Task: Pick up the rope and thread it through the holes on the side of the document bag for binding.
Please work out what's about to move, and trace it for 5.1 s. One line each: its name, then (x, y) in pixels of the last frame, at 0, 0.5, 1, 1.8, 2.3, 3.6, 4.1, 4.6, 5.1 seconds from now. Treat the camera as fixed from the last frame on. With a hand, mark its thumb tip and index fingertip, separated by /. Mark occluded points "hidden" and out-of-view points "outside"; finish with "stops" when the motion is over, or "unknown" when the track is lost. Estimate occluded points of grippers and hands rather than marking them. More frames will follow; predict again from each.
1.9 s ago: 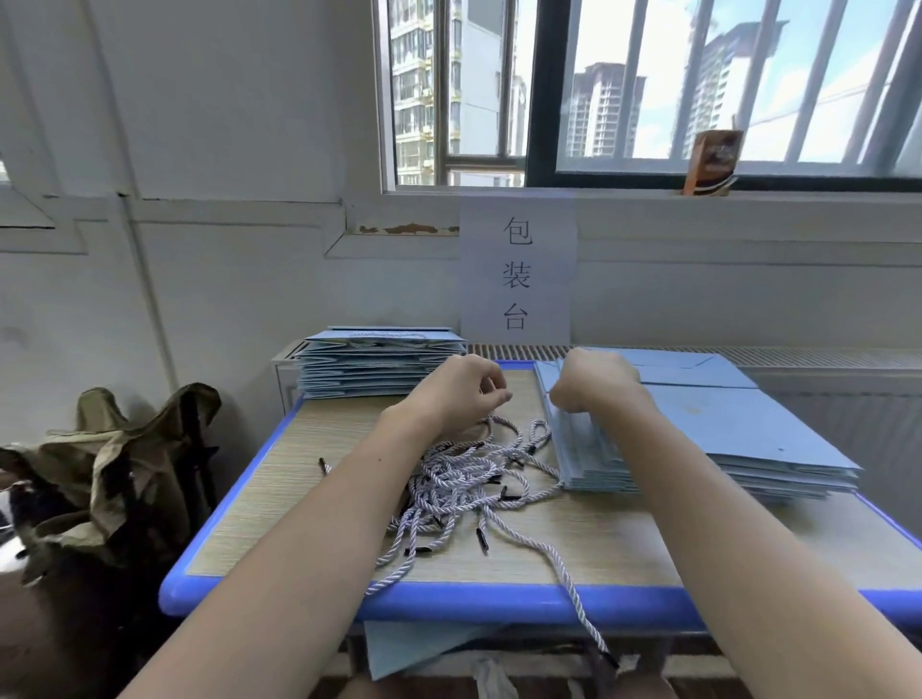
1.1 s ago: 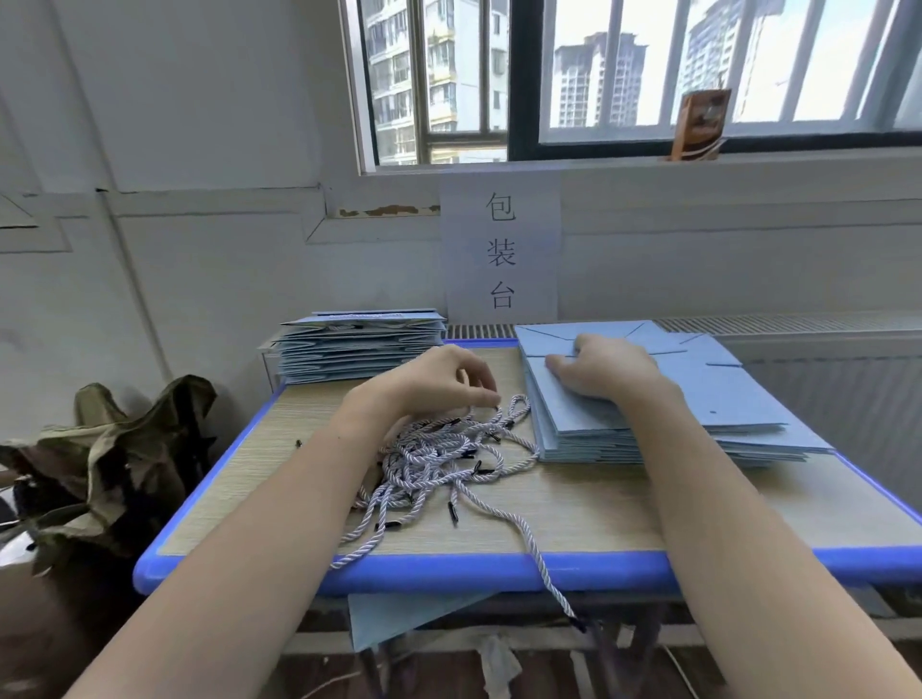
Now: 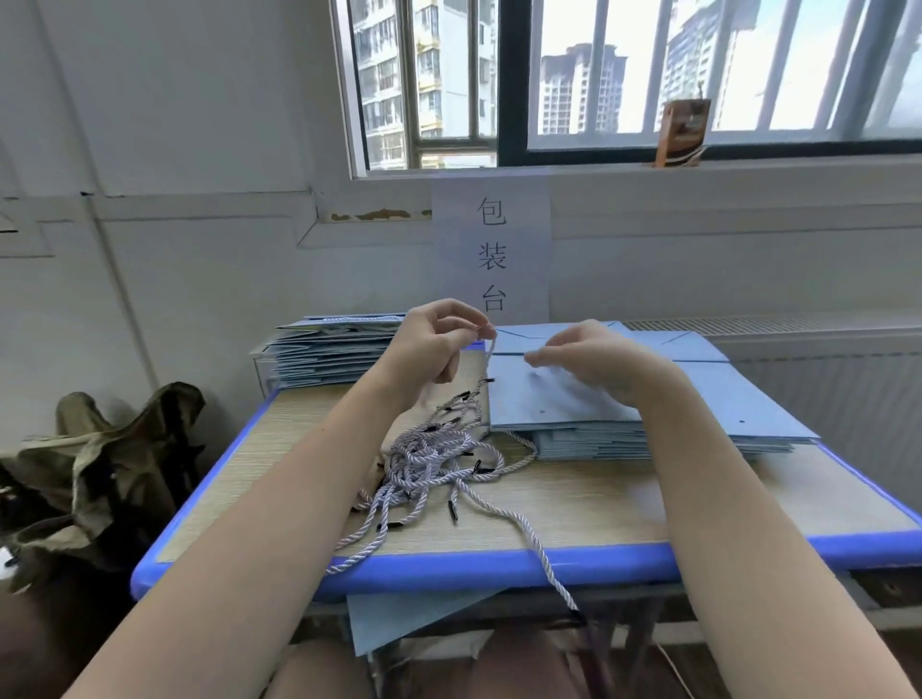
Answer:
light blue paper bag: (565, 386) (546, 393) (552, 392) (562, 393) (558, 393) (575, 365) (592, 360) (602, 359) (601, 360)
white braided rope with black tips: (486, 360) (500, 333) (490, 341) (511, 363) (497, 352) (503, 363) stops
left hand: (469, 334)/(480, 331) (481, 325)/(491, 317) (484, 334)/(493, 329) (511, 415)/(512, 382) (459, 367)/(469, 358) (517, 373)/(487, 375) (499, 384)/(506, 382) (504, 380)/(515, 379) (494, 366)/(505, 371)
right hand: (527, 356)/(535, 366) (495, 368)/(482, 369) (488, 355)/(490, 351) (514, 363)/(543, 371) (539, 336)/(550, 350) (519, 354)/(522, 364) (528, 352)/(514, 367) (518, 362)/(516, 367) (512, 365)/(516, 357)

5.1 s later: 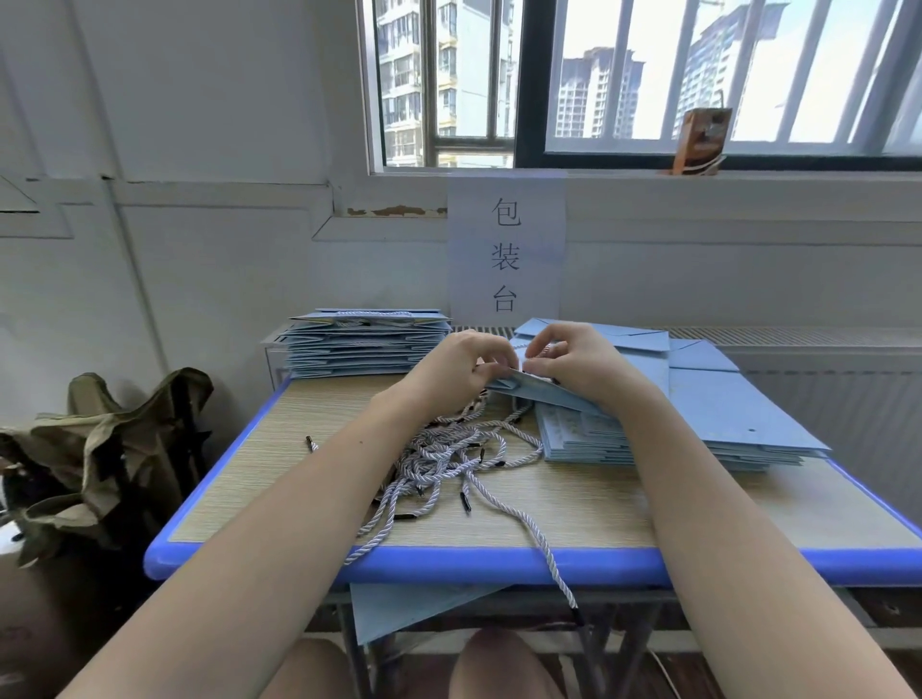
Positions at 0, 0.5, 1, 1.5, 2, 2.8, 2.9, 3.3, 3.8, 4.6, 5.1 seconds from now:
white braided rope with black tips: (511, 369) (502, 359) (507, 331) (508, 329) (502, 336) (495, 329) (499, 336) (501, 331) (494, 342) (482, 358) (487, 360)
left hand: (505, 367)/(516, 373) (499, 362)/(506, 367) (495, 345)/(492, 341) (504, 364)/(511, 363) (505, 374)/(509, 373) (495, 361)/(497, 361) (492, 361)/(497, 361) (493, 370)/(495, 370) (511, 376)/(503, 383) (475, 343)/(480, 351) (475, 347)/(480, 350)
right hand: (523, 366)/(527, 359) (509, 355)/(516, 368) (509, 351)/(510, 357) (515, 355)/(506, 350) (515, 365)/(507, 354) (496, 363)/(502, 338) (506, 362)/(506, 338) (519, 354)/(513, 334) (505, 371)/(503, 351) (485, 395)/(474, 371) (500, 376)/(503, 374)

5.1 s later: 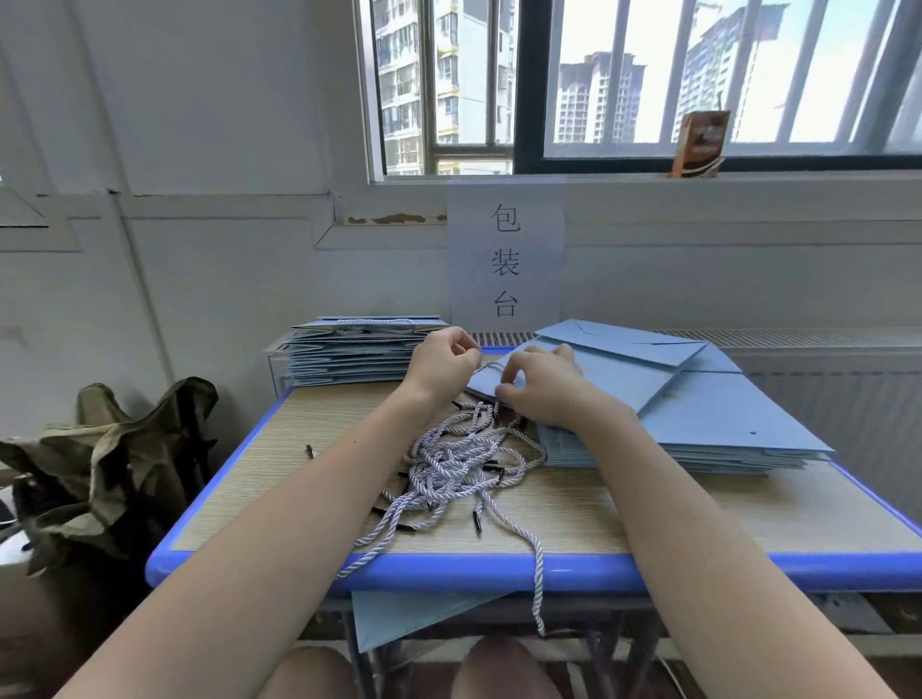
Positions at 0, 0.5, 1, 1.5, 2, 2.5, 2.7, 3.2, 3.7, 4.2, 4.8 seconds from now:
light blue paper bag: (602, 369) (604, 370) (614, 374) (614, 374) (584, 374) (585, 374) (586, 376) (558, 377) (553, 367) (562, 359) (604, 336)
white braided rope with black tips: (487, 366) (505, 375) (514, 359) (506, 344) (487, 321) (515, 368) (517, 367) (514, 363) (515, 366) (514, 359) (543, 290)
left hand: (474, 353)/(479, 356) (488, 384)/(506, 379) (500, 363)/(495, 363) (501, 368)/(493, 371) (451, 349)/(453, 355) (521, 390)/(508, 368) (527, 391)/(509, 361) (529, 398)/(499, 356) (531, 382)/(481, 368) (525, 372)/(512, 401) (533, 363)/(533, 346)
right hand: (500, 381)/(503, 379) (506, 361)/(541, 380) (531, 331)/(545, 353) (515, 327)/(506, 325) (525, 336)/(513, 324) (517, 335)/(520, 345) (525, 342)/(519, 332) (526, 355)/(526, 332) (543, 357)/(540, 363) (561, 350)/(555, 353) (537, 340)/(539, 344)

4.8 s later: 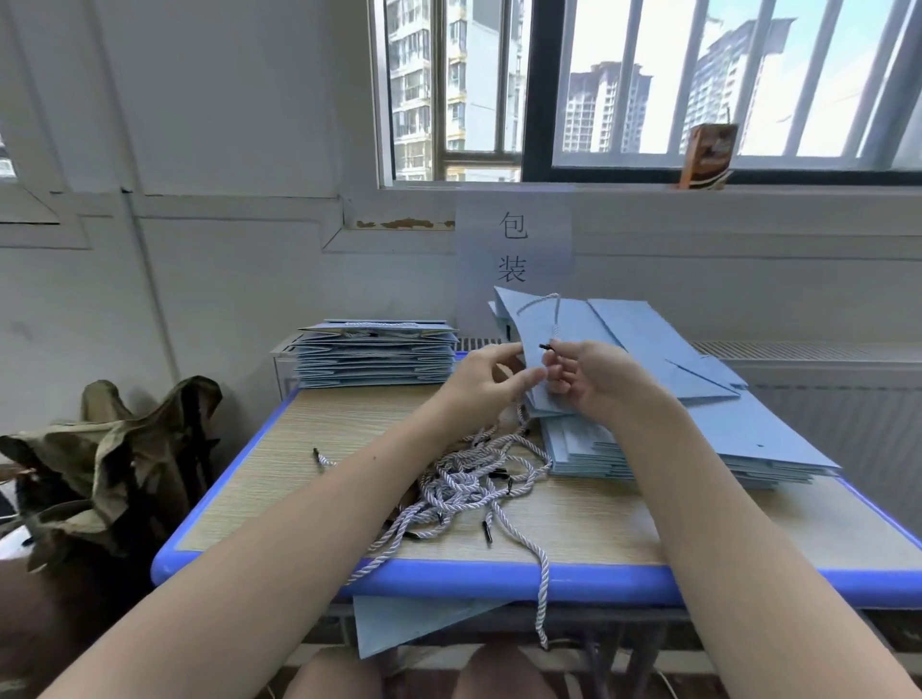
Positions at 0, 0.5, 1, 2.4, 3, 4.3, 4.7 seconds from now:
light blue paper bag: (612, 346) (610, 357) (613, 373) (635, 384) (630, 385) (599, 377) (592, 377)
white braided rope with black tips: (552, 298) (548, 298) (547, 317) (536, 354) (487, 381) (481, 354) (474, 365)
left hand: (541, 370)/(540, 354) (493, 385)/(503, 360) (503, 387)/(508, 366) (474, 383)/(507, 361) (468, 350)/(478, 349) (473, 356)/(471, 351) (466, 357)/(474, 356)
right hand: (544, 348)/(546, 352) (536, 350)/(535, 353) (536, 363)/(530, 366) (546, 374)/(539, 371) (486, 407)/(513, 386) (518, 378)/(506, 365) (520, 381)/(502, 367)

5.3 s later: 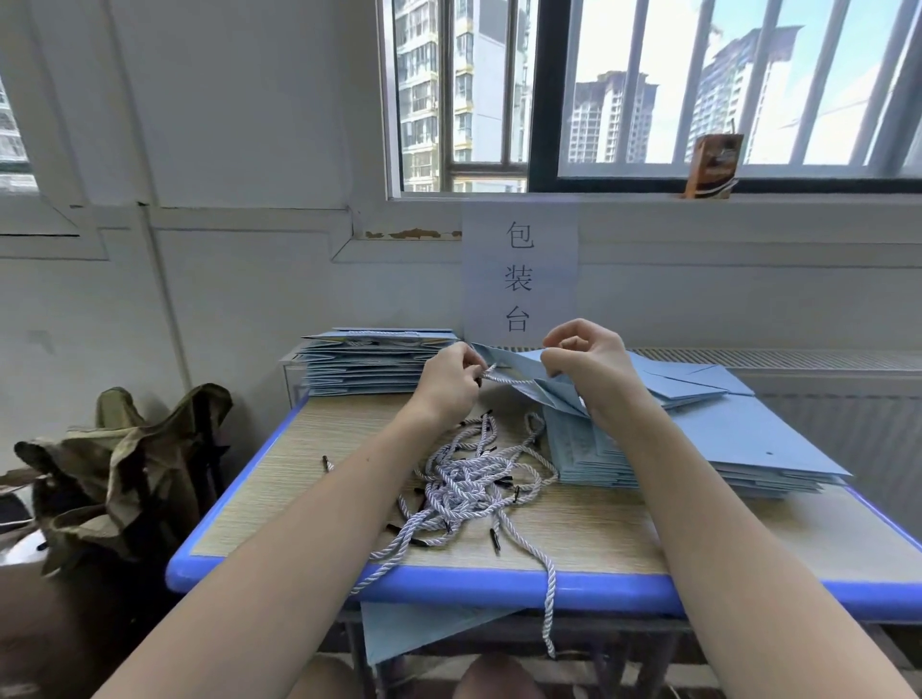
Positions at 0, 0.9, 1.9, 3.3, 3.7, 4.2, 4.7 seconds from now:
white braided rope with black tips: (504, 379) (517, 378) (527, 386) (510, 384) (518, 378) (530, 383) (519, 371)
left hand: (474, 362)/(482, 368) (483, 367)/(495, 372) (501, 376)/(510, 381) (508, 390)/(521, 384) (504, 371)/(511, 371) (525, 386)/(518, 374) (502, 385)/(502, 372)
right hand: (545, 366)/(544, 352) (550, 372)/(548, 357) (554, 380)/(552, 361) (536, 403)/(531, 385) (543, 399)/(538, 380) (545, 397)/(539, 377) (537, 405)/(529, 387)

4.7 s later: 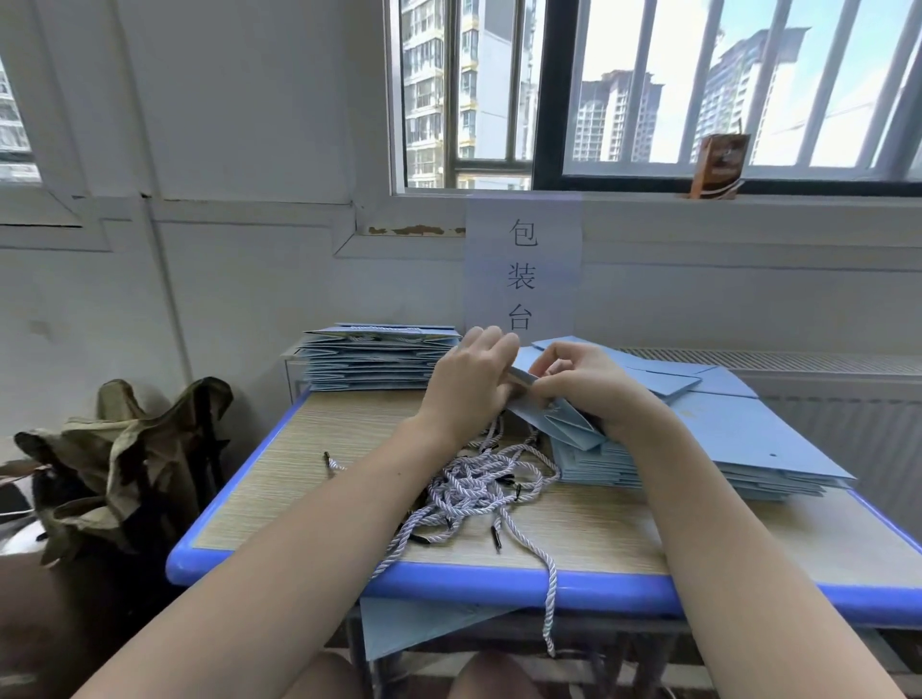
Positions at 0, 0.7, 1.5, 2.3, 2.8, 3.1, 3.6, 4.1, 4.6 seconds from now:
light blue paper bag: (598, 383) (558, 361) (515, 315) (491, 315) (544, 365) (559, 365) stops
white braided rope with black tips: (521, 369) (507, 354) hidden hidden hidden hidden hidden hidden hidden
white braided rope with black tips: hidden hidden hidden hidden hidden (516, 443) (526, 414) (539, 419) (541, 429)
left hand: (504, 382)/(505, 369) (494, 360)/(506, 352) (503, 332)/(514, 341) (519, 329)/(497, 318) (470, 346)/(450, 304) (505, 399)/(515, 390) (507, 409)/(506, 400) stops
right hand: (539, 403)/(532, 385) (619, 308)/(619, 317) (507, 336)/(516, 314) (562, 358)/(520, 317) (578, 383)/(547, 375) (511, 430)/(508, 424) (528, 375)/(532, 380) (546, 369)/(529, 377) (526, 387)/(519, 393)

